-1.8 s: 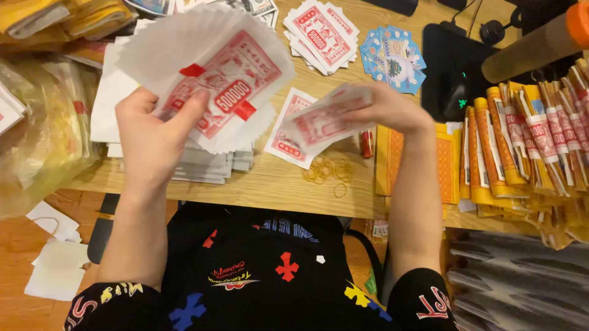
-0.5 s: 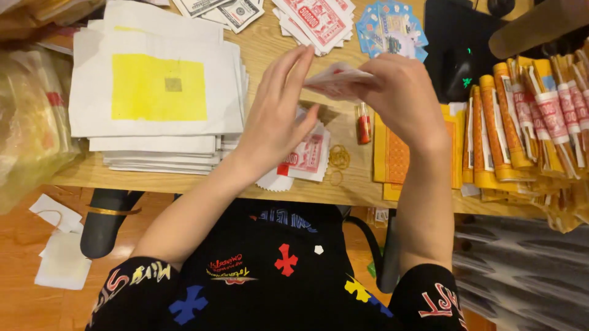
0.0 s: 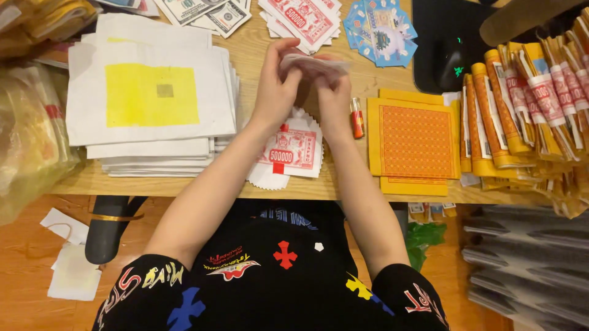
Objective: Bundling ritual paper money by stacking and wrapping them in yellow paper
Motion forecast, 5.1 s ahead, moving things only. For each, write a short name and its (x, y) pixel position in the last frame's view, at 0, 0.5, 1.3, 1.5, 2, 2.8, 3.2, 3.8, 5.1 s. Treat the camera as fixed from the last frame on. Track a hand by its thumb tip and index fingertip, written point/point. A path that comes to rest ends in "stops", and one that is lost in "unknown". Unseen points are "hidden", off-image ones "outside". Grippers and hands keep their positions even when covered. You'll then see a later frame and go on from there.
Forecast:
red paper money stack with red band: (289, 150) (289, 150) (289, 150) (289, 150) (289, 150) (289, 150) (279, 145) (293, 153) (341, 137)
small batch of red paper money: (315, 66) (309, 62) (343, 59) (311, 91) outside (301, 15) stops
left hand: (297, 67)/(298, 43) (294, 76)/(297, 62) (280, 70)/(264, 28) (308, 99)/(307, 77) (266, 81)/(269, 69) (279, 154)/(273, 155) (266, 166)/(265, 168) (280, 151)/(274, 117) (308, 114)/(309, 112)
right hand: (317, 78)/(316, 59) (311, 79)/(315, 63) (359, 85)/(358, 75) (343, 103)/(345, 91) (395, 25)/(401, 21) (319, 62)/(319, 69) (284, 118)/(299, 124) (315, 155)/(310, 129) (344, 133)/(354, 110)

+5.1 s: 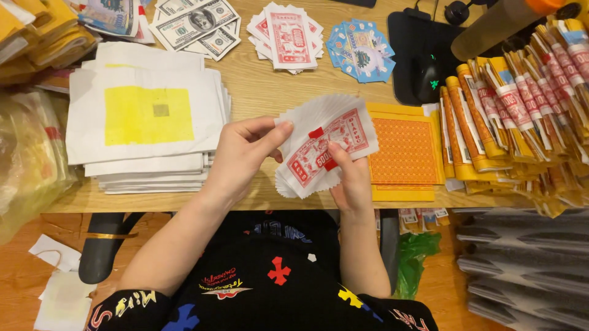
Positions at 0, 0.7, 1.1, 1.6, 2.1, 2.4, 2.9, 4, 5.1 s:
red paper money stack with red band: (326, 145) (327, 147) (314, 168) (310, 186) (198, 95) (207, 96) (270, 142) (275, 151) (288, 164)
small batch of red paper money: hidden hidden (311, 145) (306, 153) (304, 28) (269, 40) stops
left hand: (294, 126)/(295, 124) (297, 155)/(304, 135) (300, 179)/(309, 162) (288, 185)/(304, 174) (191, 109)/(184, 108) (201, 110)/(197, 112) (228, 130)/(232, 125) (230, 136)/(236, 137) (273, 180)/(283, 161)
right hand: (330, 143)/(338, 122) (330, 149)/(341, 128) (420, 152)/(357, 113) (319, 159)/(315, 148) (335, 33)/(333, 35) (324, 23)/(320, 24) (276, 146)/(277, 132) (278, 153)/(277, 138) (323, 156)/(305, 95)

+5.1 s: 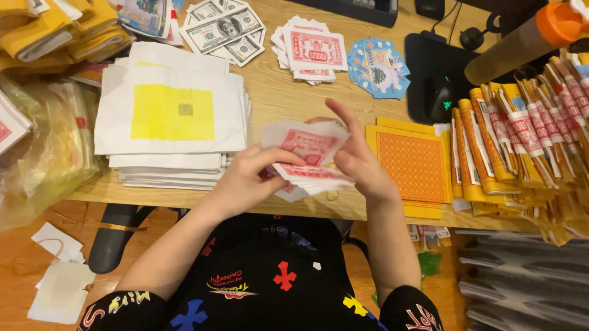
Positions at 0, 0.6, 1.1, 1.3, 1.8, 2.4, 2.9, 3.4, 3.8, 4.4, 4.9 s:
red paper money stack with red band: (308, 165) (243, 114) (242, 112) (240, 109) (248, 111) (293, 146) (295, 149) (292, 150) (294, 147) (299, 147) (300, 146)
small batch of red paper money: (308, 143) (349, 43) (322, 35) (315, 41) (311, 49) stops
left hand: (291, 180)/(303, 162) (233, 120)/(229, 113) (234, 114)/(233, 110) (230, 110)/(231, 109) (234, 107)/(232, 126) (273, 119)/(280, 130) (281, 127)/(283, 117) (279, 127)/(278, 122) (274, 125)/(272, 118) (280, 127)/(281, 119) (281, 134)/(282, 125)
right hand: (345, 159)/(329, 102) (372, 69)/(375, 72) (339, 58)/(344, 60) (338, 57)/(338, 58) (336, 44)/(323, 53) (303, 133)/(301, 124) (303, 135)/(300, 126) (321, 125)/(321, 117) (334, 123)/(338, 119) (351, 129)/(351, 124) (349, 129)/(347, 127)

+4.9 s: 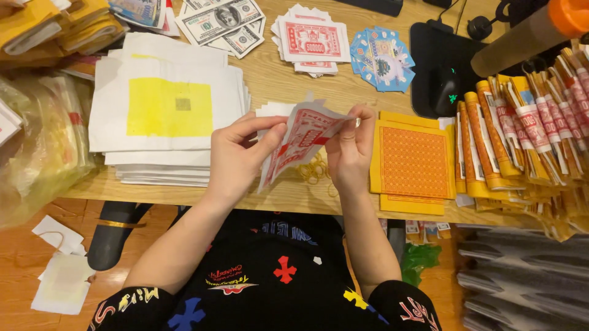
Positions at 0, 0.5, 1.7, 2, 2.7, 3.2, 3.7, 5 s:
red paper money stack with red band: (304, 141) (305, 134) (300, 117) (294, 127) (307, 103) (310, 107) (350, 50) (328, 39)
left hand: (285, 129)/(285, 119) (285, 137)/(287, 128) (278, 129)/(257, 90) (276, 120)/(280, 109) (281, 112)/(275, 97) (285, 116)/(277, 90) (282, 107)/(268, 86) (186, 158)/(209, 110)
right hand: (355, 123)/(353, 121) (354, 125)/(350, 121) (317, 121)/(332, 108) (309, 117)/(310, 109) (311, 124)/(329, 105) (325, 117)/(331, 99) (366, 62)/(369, 60) (418, 199)/(413, 168)

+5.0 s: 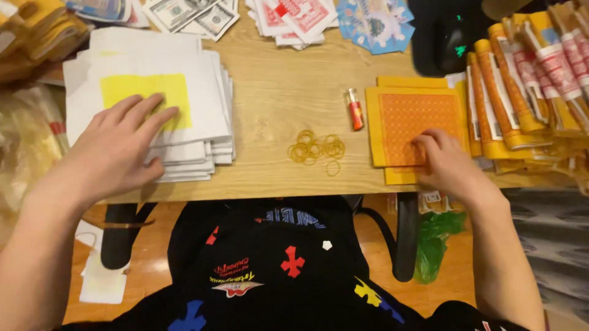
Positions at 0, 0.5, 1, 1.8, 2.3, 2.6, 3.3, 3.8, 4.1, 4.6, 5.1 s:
white sheets with yellow square: (145, 101) (147, 108) (149, 99) (318, 63) (293, 68) (318, 111) (341, 150) (331, 139) (355, 118) (354, 119) hidden
yellow paper with orange pattern: (416, 128) (414, 128) (413, 118) (327, 77) (336, 91) (372, 49) (338, 106) (338, 120) (349, 61) (357, 69) (355, 187)
left hand: (161, 163)/(177, 111) (150, 161)/(178, 114) (150, 132)/(160, 79) (313, 104)/(303, 45) (319, 117)/(301, 53) (263, 85)/(221, 41) (306, 147)/(303, 110) (333, 130)/(324, 119) (290, 134)/(284, 104) (289, 124)/(300, 90) (336, 156)/(357, 149)
right hand: (421, 175)/(414, 142) (425, 164)/(416, 141) (443, 153)/(435, 139) (326, 122)/(328, 82) (331, 121)/(341, 84) (377, 110)/(387, 86) (407, 137)/(422, 120) (364, 157)/(358, 110) (405, 104)/(421, 119) (412, 117)/(404, 77) (383, 140)/(361, 138)

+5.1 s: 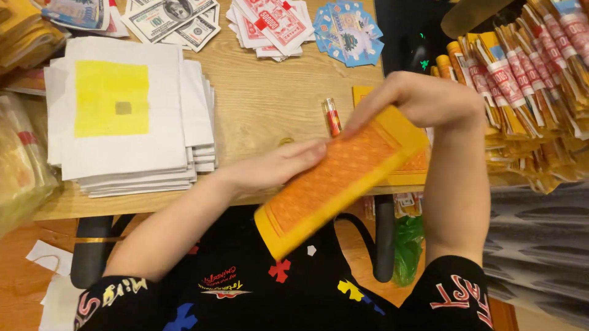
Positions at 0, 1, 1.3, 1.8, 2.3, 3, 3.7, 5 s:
yellow paper with orange pattern: (341, 179) (313, 140) (284, 106) (252, 126) (265, 136) (260, 136) (319, 97) (306, 77)
blue paper banknote: (349, 34) (349, 34) (349, 34) (349, 34) (343, 12) (236, 107) (301, 83) (290, 56)
imitation hundred-dollar bill: (169, 12) (169, 12) (169, 12) (169, 12) (169, 12) (169, 12) (169, 12) (273, 37)
left hand: (322, 152)/(340, 146) (313, 147)/(312, 130) (284, 103)/(281, 91) (250, 112)/(254, 106) (264, 123)/(269, 117) (243, 102)/(258, 100) (262, 54)/(260, 22) (271, 67)/(287, 59)
right hand: (364, 136)/(345, 135) (318, 93)/(327, 92) (293, 116)/(285, 108) (360, 29)/(368, 39) (353, 31)/(351, 25) (275, 146)/(261, 147) (321, 104)/(328, 85) (310, 83)/(319, 58)

